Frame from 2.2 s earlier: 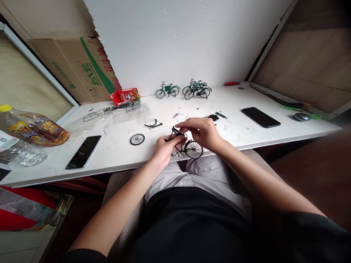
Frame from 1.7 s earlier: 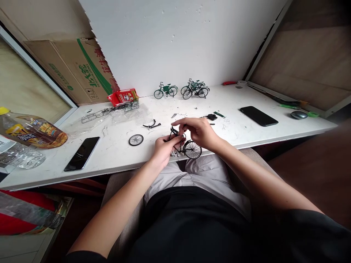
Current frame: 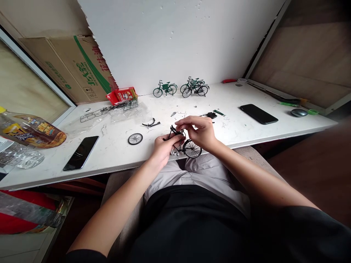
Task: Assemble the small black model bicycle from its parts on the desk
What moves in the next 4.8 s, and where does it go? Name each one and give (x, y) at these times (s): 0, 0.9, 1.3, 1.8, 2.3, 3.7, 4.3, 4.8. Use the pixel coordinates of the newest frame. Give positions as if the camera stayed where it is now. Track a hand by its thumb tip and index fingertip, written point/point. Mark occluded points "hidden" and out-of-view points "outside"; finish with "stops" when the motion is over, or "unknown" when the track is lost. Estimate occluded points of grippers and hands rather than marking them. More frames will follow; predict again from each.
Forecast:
black model bicycle: (182, 143) (180, 142) (181, 142) (180, 142) (180, 143) (180, 139) (163, 132) (160, 130)
small black screwdriver: (182, 128) (181, 126) (181, 127) (180, 127) (180, 127) (180, 124) (192, 121) hidden
left hand: (184, 134)/(181, 135) (185, 134)/(181, 134) (185, 135)/(181, 134) (183, 132)/(178, 134) (183, 133)/(179, 134) (179, 132)/(176, 133) (162, 125)/(160, 125) (157, 124)/(157, 124)
right hand: (185, 123)/(175, 126) (188, 120)/(177, 118) (185, 125)/(173, 125) (180, 125)/(176, 127) (181, 125)/(179, 129) (186, 118)/(178, 118) (189, 124)/(187, 123) (186, 137)/(186, 136)

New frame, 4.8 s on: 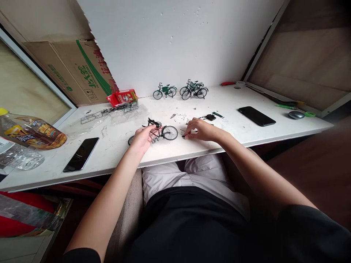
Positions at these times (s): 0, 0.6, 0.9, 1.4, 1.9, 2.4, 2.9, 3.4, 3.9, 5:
black model bicycle: (160, 131) (170, 139) (172, 141) (172, 142) (159, 133) (153, 131) (154, 132) (155, 133) stops
left hand: (157, 126)/(157, 125) (170, 130)/(169, 131) (175, 131)/(172, 132) (178, 133)/(173, 133) (160, 123)/(158, 123) (153, 122)/(151, 123) (156, 124)/(152, 124) (157, 124)/(153, 124) (159, 125)/(155, 125) (161, 126)/(157, 126)
right hand: (186, 139)/(185, 137) (180, 129)/(180, 126) (178, 133)/(177, 131) (178, 135)/(177, 134) (182, 125)/(182, 126) (183, 133)/(180, 133) (183, 131)/(180, 132) (180, 131)/(179, 132) (180, 131)/(179, 133) (179, 128)/(181, 128)

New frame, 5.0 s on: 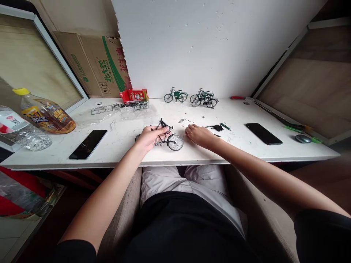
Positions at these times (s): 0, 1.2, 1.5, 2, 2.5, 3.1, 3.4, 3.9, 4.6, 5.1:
black model bicycle: (166, 137) (172, 140) (172, 140) (172, 142) (172, 143) (172, 141) (173, 141) (177, 141) (181, 146) (180, 146)
small black screwdriver: (216, 135) (216, 135) (216, 135) (216, 135) (216, 135) (216, 135) (216, 135) (218, 131) (196, 130) (196, 128)
left hand: (171, 128)/(167, 128) (177, 131)/(171, 131) (176, 130)/(170, 132) (177, 131)/(171, 134) (178, 132)/(172, 134) (177, 132)/(172, 133) (177, 132)/(173, 133) (181, 132)/(176, 133) (186, 137)/(182, 136) (186, 136)/(181, 135)
right hand: (187, 133)/(188, 134) (175, 129)/(176, 132) (174, 129)/(175, 131) (173, 131)/(175, 132) (173, 132)/(175, 135) (182, 116)/(181, 126) (207, 120)/(208, 124) (217, 130)/(217, 132) (192, 130)/(191, 130) (190, 131)/(194, 132)

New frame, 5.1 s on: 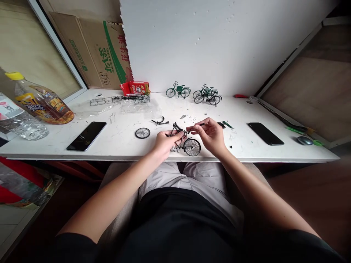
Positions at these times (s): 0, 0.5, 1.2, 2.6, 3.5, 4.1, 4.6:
black model bicycle: (182, 142) (182, 143) (181, 144) (178, 135) (175, 127) stops
small black screwdriver: (199, 125) (197, 126) (197, 127) stops
left hand: (189, 132)/(184, 131) (189, 133)/(184, 132) (189, 133)/(184, 134) (184, 128)/(179, 129) (181, 124)/(178, 124) stops
right hand: (194, 127)/(197, 128) (194, 126)/(199, 129) (193, 128)/(197, 129) (195, 136)/(188, 131) (194, 130)/(192, 127) (195, 131)/(198, 137) (194, 132)/(193, 136)

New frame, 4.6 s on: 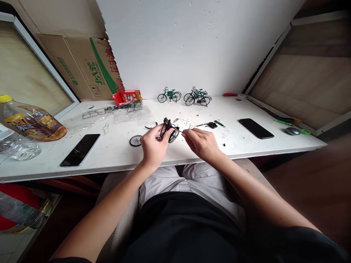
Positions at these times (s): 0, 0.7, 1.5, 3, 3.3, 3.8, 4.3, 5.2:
small black screwdriver: (184, 132) (183, 133) (184, 131) (184, 133) (183, 133) (183, 134) (183, 135) (202, 117)
right hand: (185, 135)/(185, 138) (184, 135)/(184, 137) (184, 130)/(182, 138) (185, 136)/(182, 139) (183, 134)/(181, 142) (184, 131)/(181, 143) (185, 132)/(185, 142) (196, 120)/(201, 129)

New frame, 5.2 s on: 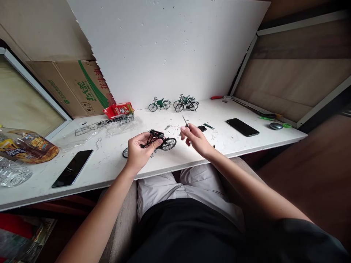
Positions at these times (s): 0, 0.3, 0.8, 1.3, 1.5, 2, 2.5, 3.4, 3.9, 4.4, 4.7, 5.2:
black model bicycle: (160, 141) (164, 143) (170, 137) (170, 136) (170, 137) (169, 138) (169, 138) (167, 136) (178, 139) (177, 140) stops
small black screwdriver: (186, 123) (181, 128) (189, 131) (187, 132) (184, 131) (184, 127) (186, 129) (184, 127) (184, 133) (183, 134) (182, 135) (182, 137)
left hand: (163, 139)/(161, 135) (164, 140)/(162, 137) (166, 141)/(156, 127) (167, 140)/(164, 134) (167, 138)/(164, 137) (170, 146)/(173, 143) (171, 149)/(170, 147) (166, 140)/(165, 138) (177, 145)/(178, 143) (178, 145)/(180, 147) (177, 146)/(178, 149) (178, 147)/(179, 147)
right hand: (180, 127)/(187, 134) (170, 146)/(184, 140) (176, 137)/(184, 136) (176, 139)/(181, 136) (175, 142)/(179, 142) (186, 130)/(176, 137) (181, 129)/(179, 128) (188, 122)/(185, 124) (193, 127)/(191, 130) (191, 126)/(191, 131) (190, 128)/(189, 131) (187, 131)/(184, 133)

